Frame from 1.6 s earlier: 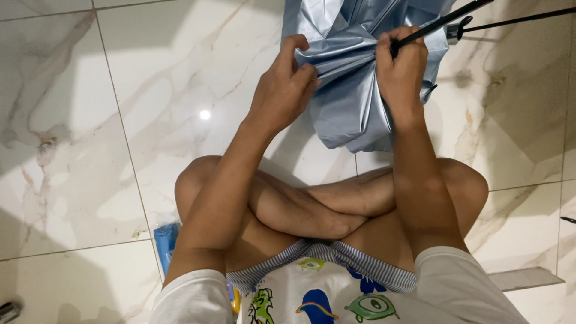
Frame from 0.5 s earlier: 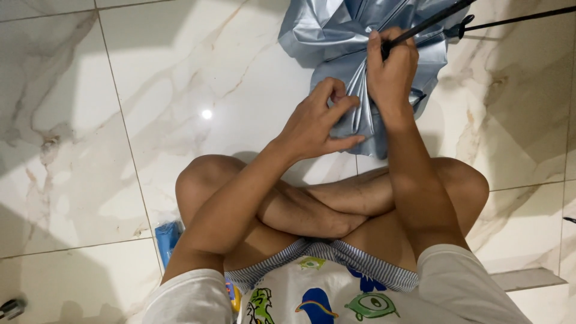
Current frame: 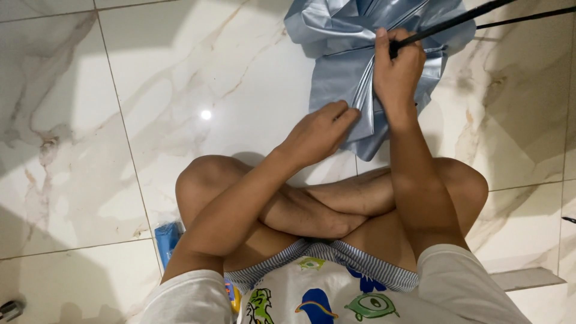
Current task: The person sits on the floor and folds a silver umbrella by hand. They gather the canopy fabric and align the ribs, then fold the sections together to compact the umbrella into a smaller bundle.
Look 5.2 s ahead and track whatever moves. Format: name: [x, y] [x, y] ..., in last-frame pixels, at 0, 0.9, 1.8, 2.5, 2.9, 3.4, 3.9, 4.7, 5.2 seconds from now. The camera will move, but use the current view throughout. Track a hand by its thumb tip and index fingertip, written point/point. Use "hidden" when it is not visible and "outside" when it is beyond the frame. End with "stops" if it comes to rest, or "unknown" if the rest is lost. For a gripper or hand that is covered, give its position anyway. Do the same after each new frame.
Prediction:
silver folding umbrella: [371, 58] [353, 62] [352, 62] [350, 64] [344, 66] [345, 65] [339, 70] [358, 69] [363, 65]
left hand: [341, 128]/[350, 117] [294, 72]/[298, 64] [306, 71]/[309, 73] [287, 37]/[273, 50] [264, 59]/[259, 45] [270, 64]/[274, 24] [288, 63]/[292, 39] [289, 92]/[320, 71] [305, 102]/[305, 83]
right hand: [383, 30]/[382, 44] [362, 56]/[366, 65] [363, 53]/[365, 61] [355, 60]/[357, 70] [348, 64]/[350, 72] [345, 67]/[351, 75] [337, 78]/[347, 86] [362, 52]/[365, 54] [371, 48]/[372, 49]

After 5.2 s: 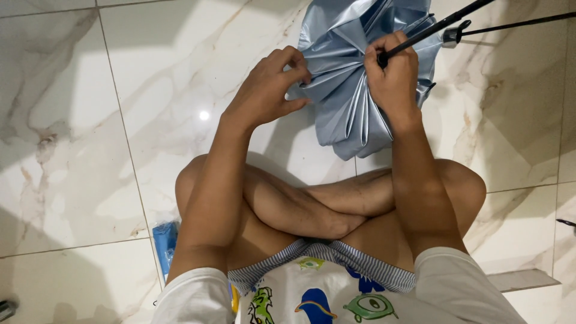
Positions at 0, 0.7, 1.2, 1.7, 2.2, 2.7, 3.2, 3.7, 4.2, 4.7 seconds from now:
silver folding umbrella: [364, 67] [368, 63] [370, 62] [373, 61] [373, 62] [373, 62] [374, 62] [374, 63] [374, 63] [363, 64]
left hand: [306, 102]/[306, 83] [307, 100]/[298, 66] [291, 94]/[289, 82] [289, 92]/[287, 78] [302, 103]/[302, 97] [322, 121]/[316, 85] [344, 129]/[336, 132] [336, 115]/[329, 110] [347, 127]/[343, 133] [349, 137]/[344, 137]
right hand: [371, 50]/[372, 51] [382, 46]/[381, 48] [384, 45]/[384, 48] [388, 43]/[389, 49] [387, 42]/[387, 49] [386, 42]/[386, 47] [384, 40]/[388, 47] [383, 46]/[381, 49] [387, 47]/[380, 45] [380, 51]/[369, 49]

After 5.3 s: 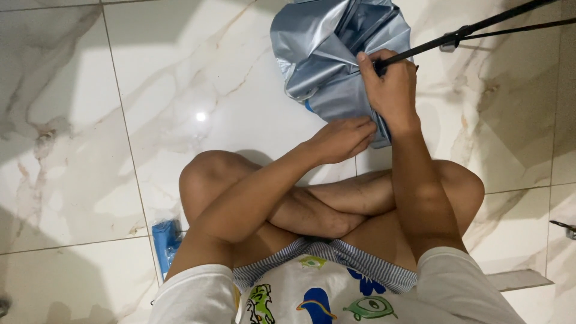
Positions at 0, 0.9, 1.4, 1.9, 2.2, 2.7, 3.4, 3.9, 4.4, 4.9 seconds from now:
silver folding umbrella: [351, 65] [361, 70] [359, 71] [360, 71] [362, 70] [360, 70] [355, 71] [354, 72] [356, 73] [360, 71]
left hand: [369, 139]/[367, 135] [293, 67]/[308, 54] [310, 91]/[331, 67] [282, 66]/[290, 49] [305, 80]/[312, 55] [314, 84]/[307, 94] [308, 66]/[294, 57] [275, 51]/[275, 48] [283, 93]/[292, 89] [295, 79]/[291, 80]
right hand: [361, 55]/[365, 64] [376, 65]/[378, 70] [372, 72]/[378, 76] [379, 70]/[382, 73] [381, 69]/[383, 72] [380, 67]/[384, 70] [368, 70]/[372, 74] [367, 72]/[372, 74] [372, 71]/[377, 75] [377, 69]/[380, 73]

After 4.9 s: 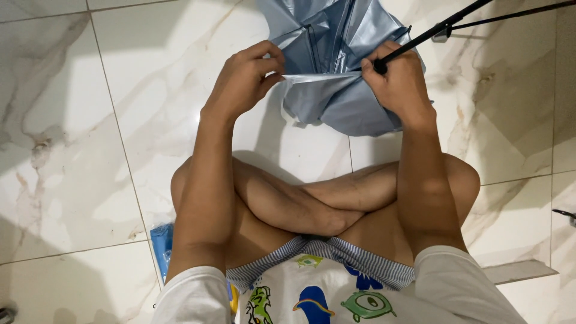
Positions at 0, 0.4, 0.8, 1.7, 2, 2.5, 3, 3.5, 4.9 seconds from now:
left hand: [282, 76]/[277, 78] [297, 95]/[290, 89] [294, 70]/[303, 46] [318, 123]/[311, 106] [309, 94]/[304, 94] [301, 80]/[302, 85] [306, 81]/[303, 85] [295, 80]/[293, 80] [304, 109]/[301, 109]
right hand: [365, 62]/[370, 66] [363, 61]/[368, 66] [351, 68]/[356, 72] [365, 49]/[371, 58] [368, 48]/[373, 59] [370, 46]/[374, 57] [370, 46]/[373, 58] [367, 46]/[374, 60] [362, 50]/[368, 59]

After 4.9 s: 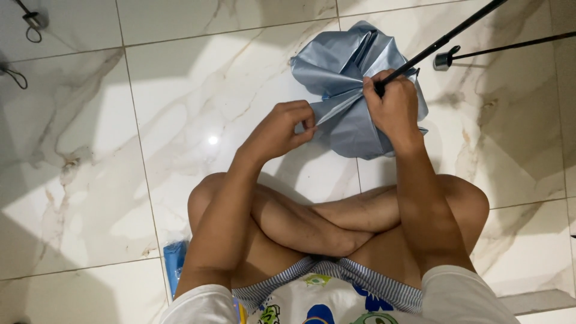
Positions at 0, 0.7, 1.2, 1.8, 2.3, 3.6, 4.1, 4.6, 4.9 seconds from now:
silver folding umbrella: [360, 90] [358, 91] [352, 94] [348, 94] [344, 100] [355, 99] stops
left hand: [313, 132]/[310, 132] [334, 157]/[334, 157] [357, 167]/[356, 166] [357, 173]/[354, 169] [318, 110]/[322, 105] [296, 96]/[301, 91] [303, 114]/[307, 99] [299, 103]/[304, 90] [293, 98]/[298, 96]
right hand: [366, 80]/[372, 87] [364, 81]/[370, 87] [356, 90]/[364, 95] [347, 97]/[353, 100] [350, 101]/[356, 103] [370, 94]/[372, 100] stops

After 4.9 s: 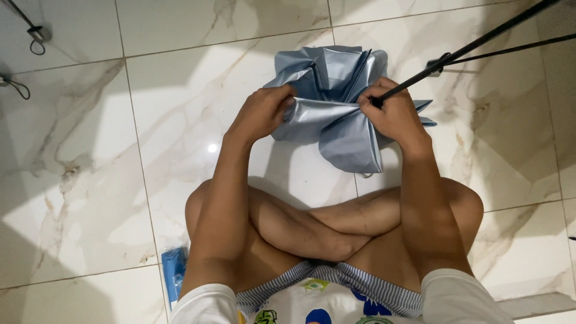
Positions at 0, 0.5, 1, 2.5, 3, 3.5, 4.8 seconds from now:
left hand: [288, 105]/[293, 102] [295, 108]/[300, 107] [291, 90]/[283, 81] [312, 144]/[309, 134] [319, 147]/[326, 146] [322, 153]/[326, 154] [294, 103]/[295, 110]
right hand: [360, 98]/[363, 104] [361, 97]/[362, 103] [343, 106]/[348, 111] [362, 85]/[367, 92] [366, 84]/[371, 92] [367, 83]/[371, 91] [360, 94]/[365, 97]

